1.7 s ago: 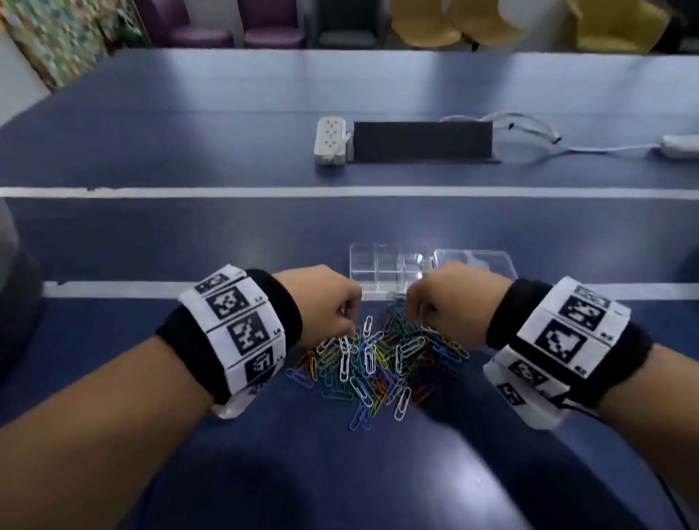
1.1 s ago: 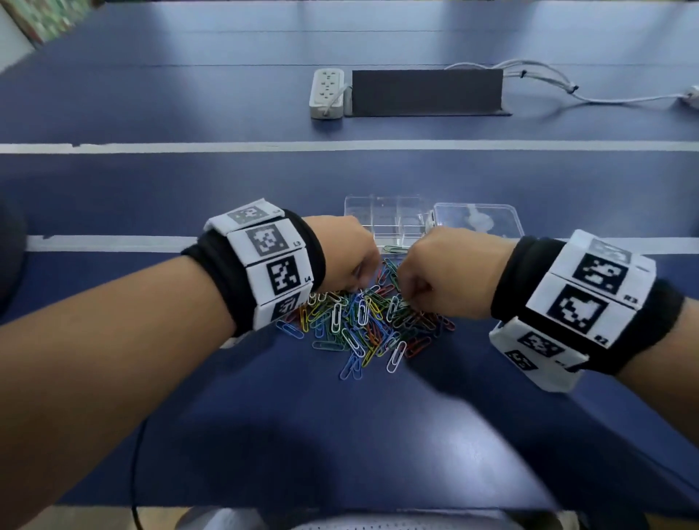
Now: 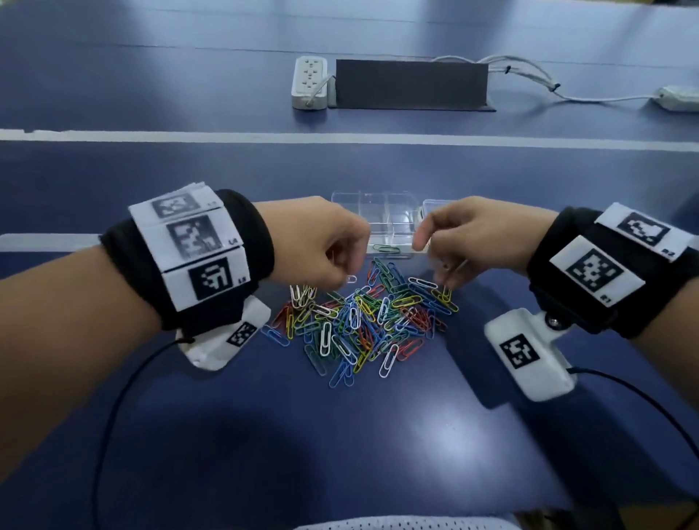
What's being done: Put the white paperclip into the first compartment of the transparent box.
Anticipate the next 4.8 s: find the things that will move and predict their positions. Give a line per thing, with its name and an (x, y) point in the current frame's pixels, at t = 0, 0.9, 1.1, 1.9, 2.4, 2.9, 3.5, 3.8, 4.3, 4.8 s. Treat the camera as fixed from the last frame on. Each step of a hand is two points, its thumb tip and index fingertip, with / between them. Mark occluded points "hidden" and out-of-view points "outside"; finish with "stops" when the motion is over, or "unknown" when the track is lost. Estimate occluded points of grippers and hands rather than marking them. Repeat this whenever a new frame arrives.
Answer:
white paperclip: (423, 283) (423, 283) (405, 261) (357, 203) hidden hidden hidden hidden hidden hidden
white paperclip: hidden hidden hidden (356, 287) (356, 287) (356, 287) (352, 287) (355, 273) (340, 269) hidden
left hand: (343, 273)/(360, 272) (363, 309)/(363, 307) (361, 291)/(361, 294) (345, 204)/(362, 204) (345, 217)/(361, 167) (341, 235)/(335, 226) (300, 296)/(305, 277) (300, 292)/(290, 288) (288, 294)/(289, 288) (320, 296)/(289, 288)
right hand: (436, 247)/(419, 254) (420, 273)/(419, 269) (410, 268)/(396, 257) (358, 213)/(367, 217) (338, 208)/(344, 207) (368, 213)/(361, 220) (353, 275)/(350, 284) (354, 271)/(360, 274) (342, 264)/(320, 276) (340, 263)/(333, 269)

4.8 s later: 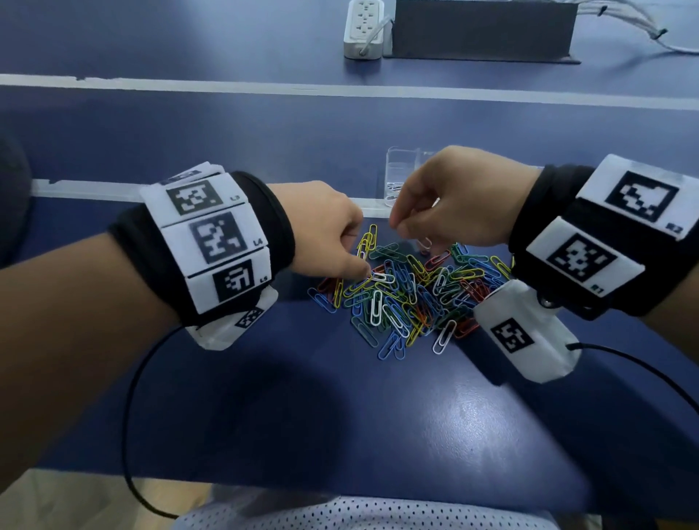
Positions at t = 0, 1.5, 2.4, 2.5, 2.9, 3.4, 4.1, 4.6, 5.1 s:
white paperclip: (377, 307) (377, 310) (380, 252) (384, 242) (395, 171) hidden hidden hidden hidden
yellow paperclip: hidden hidden hidden hidden (428, 152) (420, 167) (410, 184) stops
left hand: (371, 262)/(339, 251) (390, 315)/(373, 288) (401, 310)/(386, 285) (407, 283)/(392, 266) (404, 181)/(409, 178) (404, 173)/(412, 157) (389, 150)/(410, 147) (390, 166)/(391, 150) (395, 197)/(389, 190)
right hand: (396, 227)/(389, 234) (401, 240)/(435, 256) (450, 273)/(450, 276) (447, 262)/(454, 263) (429, 159)/(440, 180) (431, 178)/(418, 176) (416, 157)/(397, 157) (413, 151)/(389, 148) (411, 167)/(403, 177)

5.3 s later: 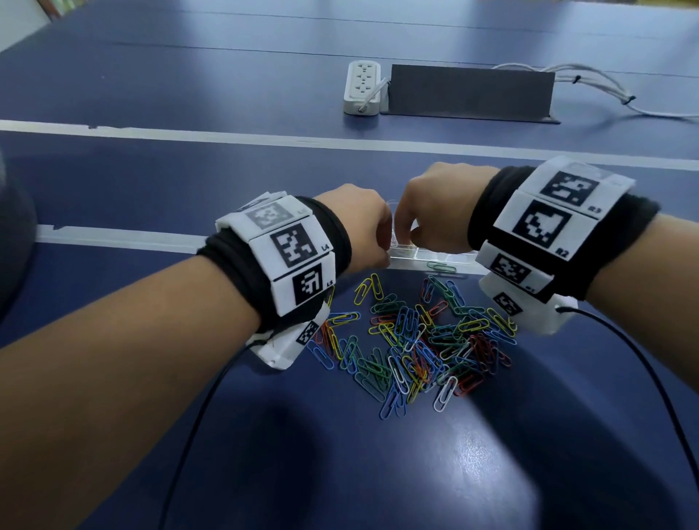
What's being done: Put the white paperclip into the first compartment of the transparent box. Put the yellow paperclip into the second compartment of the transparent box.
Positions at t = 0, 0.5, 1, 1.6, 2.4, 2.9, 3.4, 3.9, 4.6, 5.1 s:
yellow paperclip: (410, 235) (410, 232) (417, 239) (426, 248) stops
bunch of white paperclips: hidden hidden hidden hidden (487, 316) (488, 328) (462, 317) (488, 311) (474, 331) (472, 360)
left hand: (395, 253)/(390, 245) (391, 251)/(386, 245) (389, 258)/(381, 256) (406, 324)/(397, 312) (410, 365)/(407, 369) (402, 347)/(404, 348) (406, 375)/(399, 359) (406, 364)/(398, 348) (424, 337)/(437, 348) (424, 335)/(439, 360)
right hand: (407, 231)/(396, 240) (406, 225)/(389, 240) (422, 222)/(411, 232) (423, 330)/(405, 327) (475, 333)/(455, 332) (452, 342)/(444, 342) (459, 328)/(464, 325) (491, 304)/(485, 301) (455, 346)/(456, 344) (474, 340)/(483, 339)

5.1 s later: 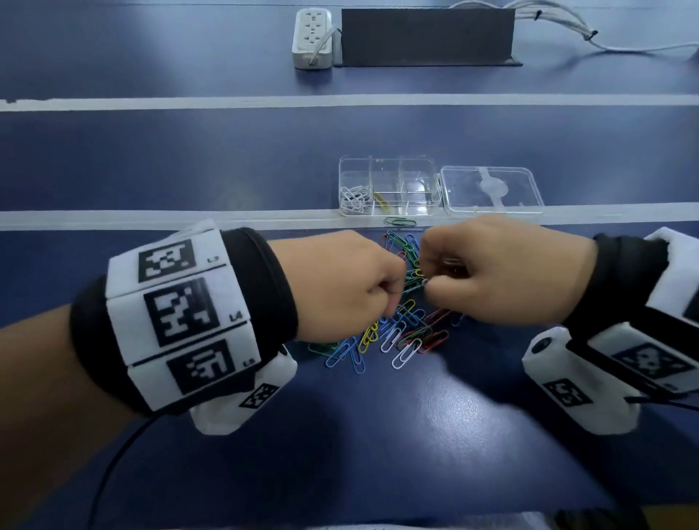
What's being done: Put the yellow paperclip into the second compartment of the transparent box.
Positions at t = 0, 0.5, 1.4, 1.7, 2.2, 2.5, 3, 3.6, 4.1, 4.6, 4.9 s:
white paperclip: (406, 353) (391, 351) hidden hidden hidden hidden hidden hidden hidden hidden hidden
bunch of white paperclips: (432, 311) (431, 341) (443, 239) (376, 178) (358, 197) stops
left hand: (378, 289)/(394, 312) (385, 312)/(381, 308) (375, 280)/(354, 277) (351, 184)/(343, 186) (348, 169)/(351, 177) (346, 158)/(368, 157) (354, 158)/(385, 155) (362, 232)/(364, 232) (367, 237)/(363, 237) (367, 259)/(352, 247) (361, 256)/(352, 254)
right hand: (426, 287)/(436, 287) (405, 352)/(396, 344) (422, 262)/(408, 258) (384, 164)/(360, 177) (363, 166)/(344, 153) (375, 140)/(360, 132) (408, 154)/(381, 142) (402, 224)/(393, 234) (414, 226)/(406, 235) (393, 245)/(392, 246) (406, 241)/(400, 243)

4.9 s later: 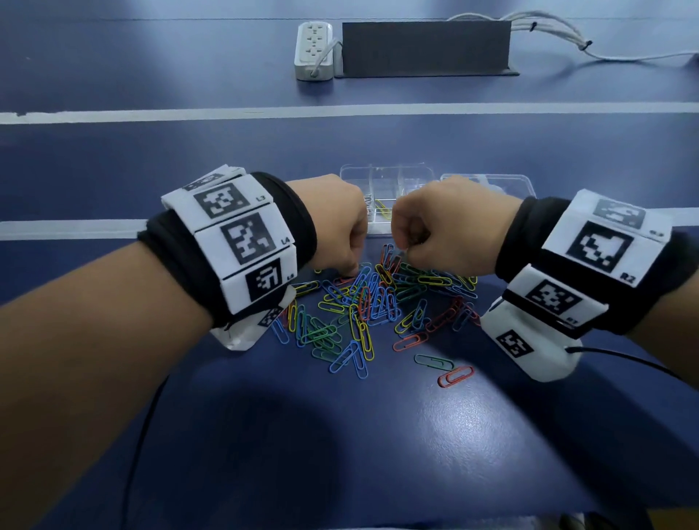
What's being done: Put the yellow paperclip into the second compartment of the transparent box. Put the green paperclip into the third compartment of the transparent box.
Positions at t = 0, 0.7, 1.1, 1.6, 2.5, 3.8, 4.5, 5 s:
bunch of green paperclips: hidden (430, 237) (426, 243) (437, 253) hidden (416, 206) stops
left hand: (363, 263)/(355, 260) (351, 256)/(346, 250) (344, 253)/(336, 259) (349, 235)/(371, 242) (400, 180)/(423, 185) (383, 201)/(385, 207) (378, 283)/(359, 276) (370, 278)/(364, 273)
right hand: (407, 248)/(401, 250) (394, 271)/(399, 264) (392, 259)/(397, 264) (406, 242)/(405, 251) (426, 241)/(437, 250) (425, 183)/(411, 197) (412, 272)/(410, 273) (415, 261)/(416, 257)

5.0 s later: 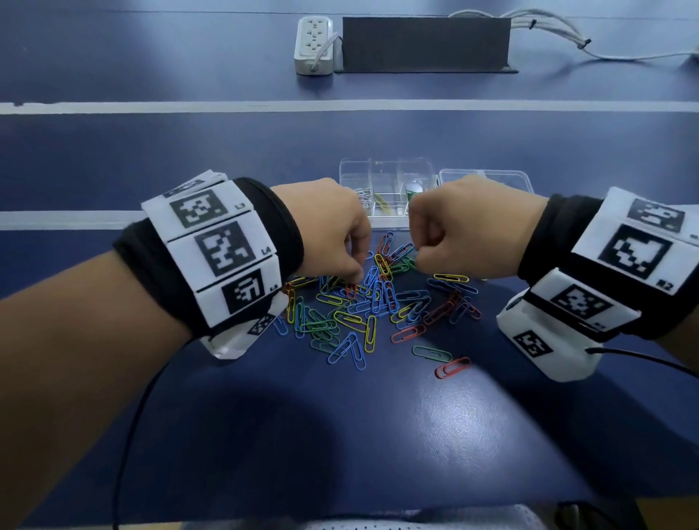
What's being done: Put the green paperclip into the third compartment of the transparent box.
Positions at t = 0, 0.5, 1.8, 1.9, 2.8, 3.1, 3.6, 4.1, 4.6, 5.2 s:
bunch of green paperclips: hidden hidden (409, 258) (409, 258) (364, 274) (366, 264) (436, 214) (436, 182) (421, 193) hidden
left hand: (368, 271)/(362, 266) (349, 248)/(358, 252) (324, 247)/(334, 245) (320, 236)/(357, 237) (329, 321)/(324, 314) (317, 298)/(313, 304) (361, 226)/(379, 237) (420, 170)/(428, 175) (417, 180)/(441, 158) (388, 247)/(384, 247)
right hand: (414, 253)/(415, 250) (412, 254)/(400, 253) (401, 267)/(390, 275) (400, 273)/(389, 276) (337, 305)/(325, 297) (337, 287)/(335, 292) (416, 207)/(392, 214) (436, 169)/(427, 158) (436, 154)/(430, 159) (403, 219)/(381, 224)

